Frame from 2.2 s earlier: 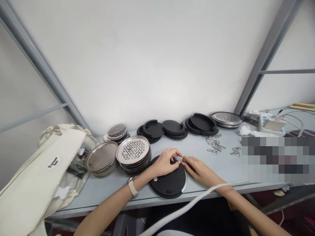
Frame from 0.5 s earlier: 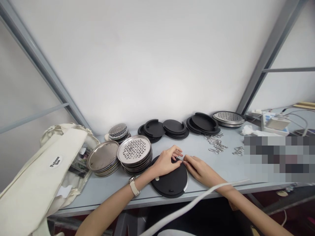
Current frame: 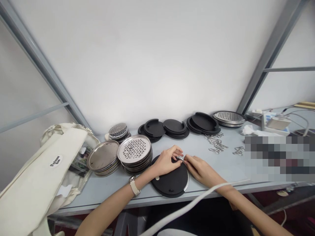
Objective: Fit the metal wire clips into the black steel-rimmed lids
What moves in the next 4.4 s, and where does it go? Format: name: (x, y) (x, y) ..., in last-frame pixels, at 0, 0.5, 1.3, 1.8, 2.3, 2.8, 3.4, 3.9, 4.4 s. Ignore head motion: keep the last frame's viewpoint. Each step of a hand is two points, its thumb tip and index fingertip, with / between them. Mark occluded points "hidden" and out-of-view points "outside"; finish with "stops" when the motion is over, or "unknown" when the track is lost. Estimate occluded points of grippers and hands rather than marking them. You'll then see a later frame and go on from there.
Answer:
left hand: (182, 162)/(184, 154) (180, 161)/(184, 156) (176, 156)/(180, 157) (181, 161)/(181, 156) (180, 161)/(181, 156) (181, 161)/(182, 156) (182, 159)/(182, 160) (182, 157)/(183, 159) (182, 157)/(182, 158)

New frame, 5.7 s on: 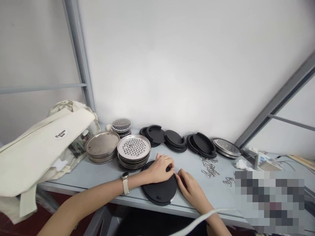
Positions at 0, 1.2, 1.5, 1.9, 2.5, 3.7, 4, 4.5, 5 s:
right hand: (177, 176)/(179, 181) (177, 176)/(176, 180) (178, 176)/(176, 179) (178, 176)/(176, 178) (178, 175)/(176, 178) (178, 176)/(175, 175) (178, 176)/(173, 173) (178, 176)/(176, 176) (178, 176)/(178, 180)

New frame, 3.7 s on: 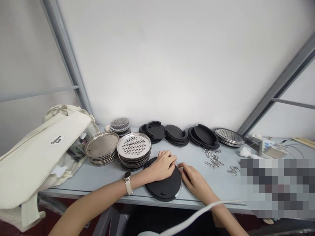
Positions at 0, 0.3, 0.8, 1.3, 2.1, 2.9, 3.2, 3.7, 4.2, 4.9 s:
left hand: (174, 162)/(174, 166) (175, 162)/(174, 165) (177, 162)/(177, 165) (178, 162)/(177, 165) (178, 171)/(177, 164) (176, 171)/(178, 166) (176, 171)/(178, 166) (176, 171)/(179, 167) (176, 171)/(179, 168) (176, 171)/(181, 166)
right hand: (181, 170)/(178, 170) (181, 171)/(176, 168) (181, 170)/(179, 171) (181, 171)/(182, 175) (181, 170)/(181, 176) (181, 171)/(181, 177) (180, 170)/(180, 177) (180, 171)/(176, 172) (180, 171)/(174, 167) (180, 171)/(176, 171)

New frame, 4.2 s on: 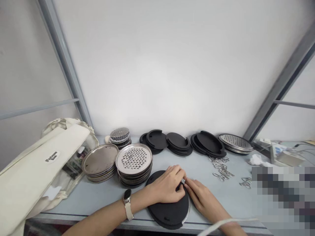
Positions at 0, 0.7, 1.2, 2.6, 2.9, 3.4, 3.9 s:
right hand: (186, 186)/(179, 182) (186, 186)/(181, 186) (187, 186)/(182, 187) (188, 187)/(186, 192) (189, 184)/(190, 193) (187, 185)/(188, 193) (189, 182)/(190, 190)

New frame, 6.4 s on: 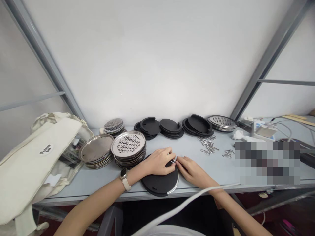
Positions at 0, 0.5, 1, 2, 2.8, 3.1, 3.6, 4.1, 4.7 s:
left hand: (175, 164)/(172, 162) (176, 165)/(175, 162) (175, 167)/(175, 164) (174, 169)/(178, 158) stops

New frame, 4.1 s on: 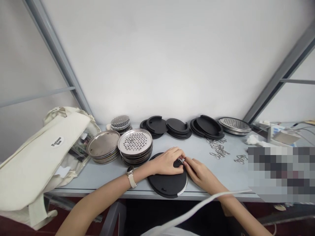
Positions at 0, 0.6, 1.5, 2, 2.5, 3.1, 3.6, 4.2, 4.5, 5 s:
left hand: (182, 168)/(185, 161) (182, 167)/(185, 160) (180, 157)/(187, 153) (179, 156)/(184, 154) (183, 166)/(186, 159) (181, 165)/(186, 160) (182, 165)/(188, 157) (182, 166)/(188, 158) (182, 166)/(188, 157) (184, 165)/(188, 155)
right hand: (185, 164)/(181, 166) (186, 165)/(182, 164) (186, 164)/(184, 165) (185, 164)/(186, 168) (186, 165)/(181, 165) (186, 165)/(181, 165) (186, 164)/(181, 162) (186, 164)/(185, 167) (186, 163)/(184, 166) (188, 161)/(182, 158)

